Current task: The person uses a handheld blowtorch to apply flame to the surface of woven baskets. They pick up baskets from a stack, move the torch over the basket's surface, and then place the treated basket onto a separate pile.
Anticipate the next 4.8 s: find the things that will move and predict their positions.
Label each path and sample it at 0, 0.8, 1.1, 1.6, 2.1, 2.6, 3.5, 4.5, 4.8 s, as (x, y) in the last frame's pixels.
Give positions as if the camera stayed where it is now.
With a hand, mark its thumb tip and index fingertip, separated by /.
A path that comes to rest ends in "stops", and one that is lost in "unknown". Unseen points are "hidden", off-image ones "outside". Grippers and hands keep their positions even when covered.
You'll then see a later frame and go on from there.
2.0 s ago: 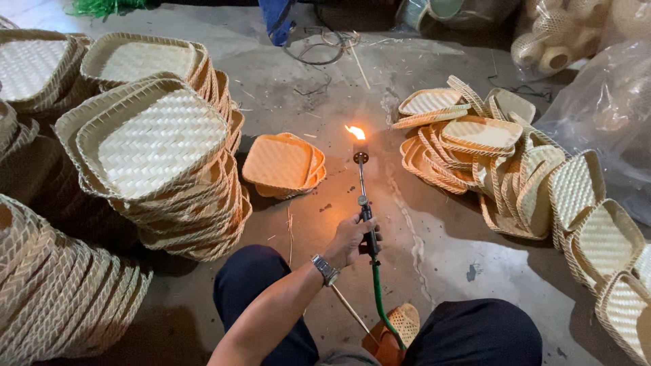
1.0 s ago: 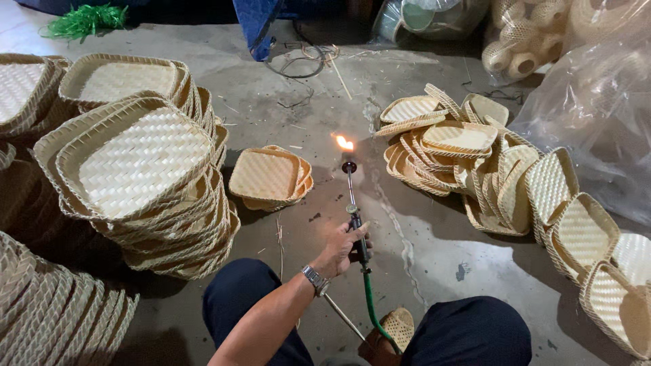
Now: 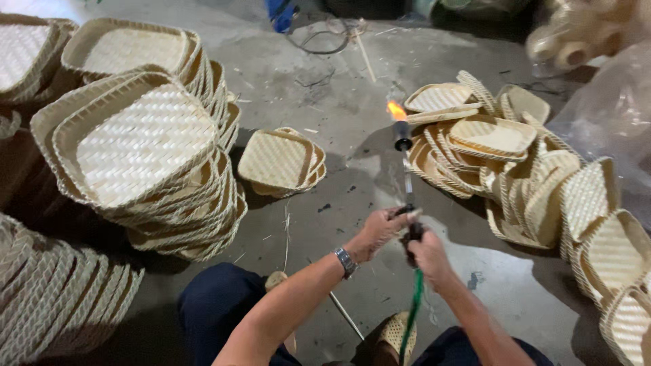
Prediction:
blowtorch with green hose: (410, 198) (444, 191) (437, 197) (405, 184) (389, 188) (355, 187) (350, 203) stops
nested bunch of woven trays: (439, 171) (439, 171) (439, 171) (439, 171) (439, 171) (439, 171) (439, 161) (437, 177) (420, 205)
left hand: (407, 217)/(406, 217) (272, 183)/(277, 195) (278, 180)/(282, 190) (364, 192)/(374, 198) (398, 210)/(400, 212) (364, 213)/(366, 205) (356, 230)/(361, 218) (360, 228)/(363, 217) (363, 228)/(365, 217)
right hand: (408, 243)/(407, 239) (446, 232)/(448, 240) (440, 235)/(442, 239) (407, 223)/(412, 221) (414, 226)/(414, 225) (440, 192)/(435, 203) (444, 186)/(440, 182) (444, 209)/(443, 200) (418, 238)/(416, 235)

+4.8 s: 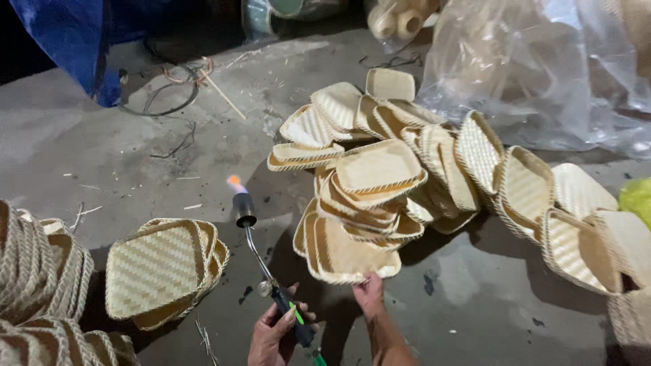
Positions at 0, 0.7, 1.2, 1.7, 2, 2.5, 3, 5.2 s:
blowtorch with green hose: (272, 282) (286, 310) (277, 308) (280, 310) (282, 310) (280, 313) (279, 315) (264, 314)
nested bunch of woven trays: (348, 249) (350, 336) (350, 336) (350, 336) hidden hidden hidden hidden
nested bunch of woven trays: (358, 206) (358, 206) (359, 224) (348, 255) (340, 306) (326, 327) (326, 327) hidden
pair of shallow woven trays: (379, 169) (379, 169) (379, 169) (379, 169) (379, 169) (349, 216) (350, 213) (330, 309)
small nested woven trays: (305, 156) (305, 156) (305, 156) (305, 156) (305, 156) (305, 156) (305, 156) (289, 190)
left hand: (293, 314)/(293, 292) (302, 349)/(307, 328) (297, 348)/(302, 335) (299, 348)/(301, 319) (301, 352)/(304, 317) (298, 355)/(301, 324) (299, 357)/(302, 329) (281, 337)/(278, 319)
right hand: (365, 269)/(362, 262) (397, 317)/(400, 319) (389, 231)/(391, 238) (380, 281)/(385, 277) (378, 318)/(383, 315) (363, 238)/(386, 251) (356, 230)/(389, 238) (306, 221)/(303, 217)

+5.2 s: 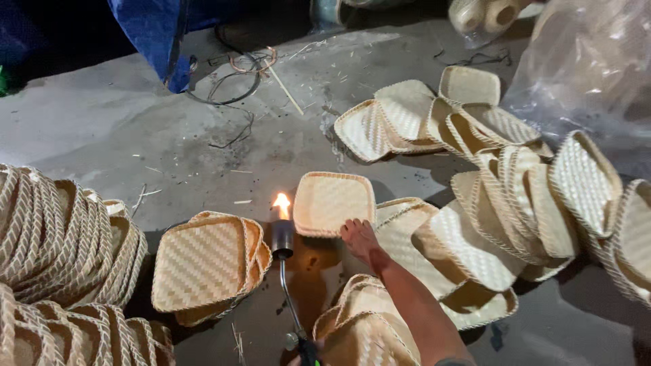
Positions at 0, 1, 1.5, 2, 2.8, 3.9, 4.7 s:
blowtorch with green hose: (299, 330) (297, 342) (270, 338) (283, 338) (288, 340) (302, 347) (292, 347)
square woven bamboo tray: hidden hidden hidden hidden (485, 302) (485, 302) (446, 272)
small nested woven trays: (334, 204) (377, 365) outside outside outside outside hidden
nested bunch of woven trays: (417, 244) (417, 244) (417, 244) (417, 244) (398, 237) (393, 294) outside
pale woven bamboo tray: (470, 244) (470, 244) (449, 241) (414, 248) hidden hidden hidden
left hand: (314, 358)/(313, 338) outside/(319, 355) outside/(289, 357) outside/(301, 350) outside/(308, 354) outside/(321, 359) outside/(312, 361)
right hand: (348, 238)/(346, 233) (405, 362)/(408, 339) (456, 285)/(462, 253) (492, 254)/(495, 247) (436, 245)/(455, 249) (440, 301)/(434, 296) (449, 288)/(444, 298)

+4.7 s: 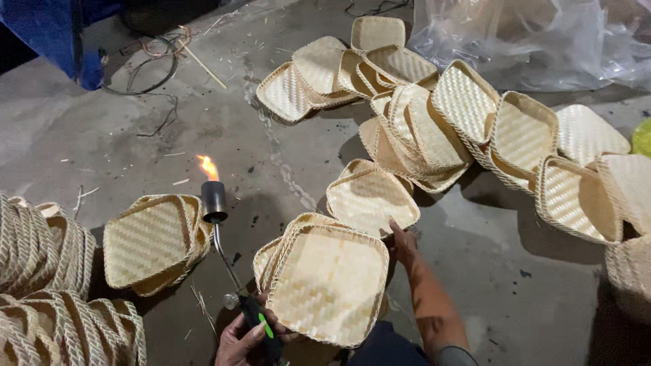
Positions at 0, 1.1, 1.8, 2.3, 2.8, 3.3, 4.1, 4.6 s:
blowtorch with green hose: (241, 291) (253, 313) (253, 333) (271, 325) (348, 258) (401, 276) (333, 299) (307, 288)
square woven bamboo tray: (372, 200) (474, 227) (324, 292) (301, 310) (301, 310) (306, 279) (209, 292) (164, 304)
left hand: (261, 326)/(263, 299) (280, 346)/(280, 315) outside/(285, 334) outside/(300, 332) (306, 311)/(292, 289) (272, 303)/(260, 296) (144, 295)/(140, 283) (99, 307)/(96, 297)
right hand: (388, 218)/(385, 228) (535, 238)/(563, 231) (355, 298)/(374, 288) (343, 354)/(343, 319) (368, 318)/(381, 300) (406, 312)/(431, 310) (350, 344)/(370, 316) (313, 330)/(344, 312)

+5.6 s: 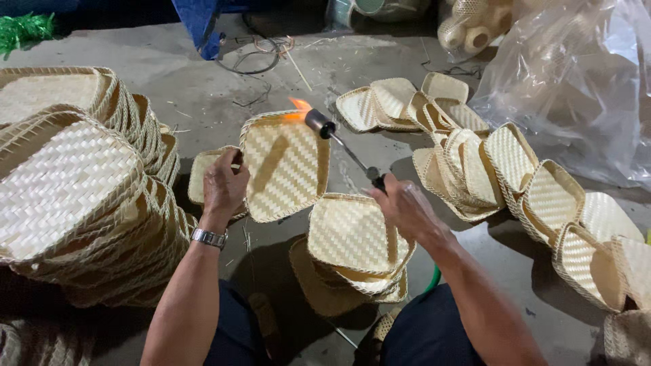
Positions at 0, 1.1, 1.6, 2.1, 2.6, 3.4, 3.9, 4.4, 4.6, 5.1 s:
blowtorch with green hose: (370, 175) (374, 199) (363, 200) (358, 215) (389, 173) (426, 143) (408, 157) (367, 183) (349, 196) (352, 204)
square woven bamboo tray: (285, 166) (263, 124) (267, 121) (254, 111) (267, 124) (346, 151) (346, 213) (299, 166) (279, 138) (239, 116)
left hand: (244, 164)/(240, 155) (225, 153)/(217, 146) (225, 155)/(217, 141) (221, 152)/(210, 142) (229, 154)/(221, 144) (315, 200)/(307, 188) (295, 176)/(283, 149) (244, 163)/(253, 161) (227, 155)/(234, 151) (190, 148)/(198, 139)
right hand: (368, 192)/(384, 192) (376, 212)/(390, 208) (364, 212)/(378, 211) (366, 231)/(378, 231) (389, 190)/(399, 199) (398, 163)/(410, 172) (398, 187)/(405, 183) (377, 198)/(384, 213) (355, 215)/(368, 220) (355, 223)/(372, 223)

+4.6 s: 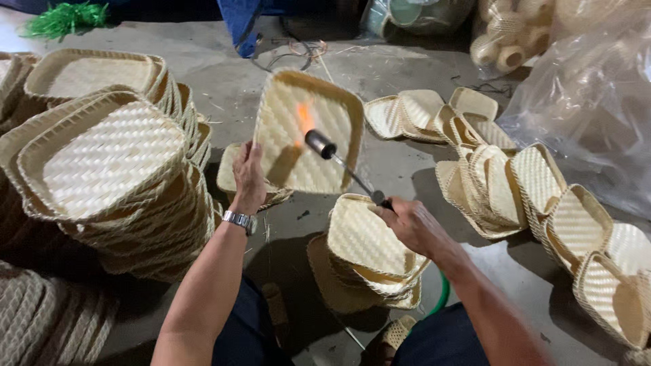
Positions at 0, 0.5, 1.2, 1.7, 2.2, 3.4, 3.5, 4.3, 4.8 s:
blowtorch with green hose: (372, 194) (374, 202) (393, 193) (385, 209) (397, 186) (401, 176) (411, 174) (438, 177) (438, 175)
square woven bamboo tray: (308, 132) (275, 107) (281, 113) (280, 118) (283, 126) (309, 179) (309, 195) (326, 199) (288, 174)
left hand: (257, 144)/(263, 141) (226, 134)/(232, 126) (227, 134)/(231, 130) (226, 135)/(230, 134) (231, 135)/(234, 138) (271, 164)/(274, 151) (279, 174)/(281, 158) (299, 210)/(291, 171) (289, 187)/(287, 187)
right hand: (377, 213)/(389, 220) (376, 220)/(392, 223) (393, 208)/(410, 216) (390, 224)/(407, 228) (397, 202)/(414, 213) (401, 193)/(411, 209) (409, 192)/(419, 208) (432, 194)/(440, 212) (433, 195)/(444, 213)

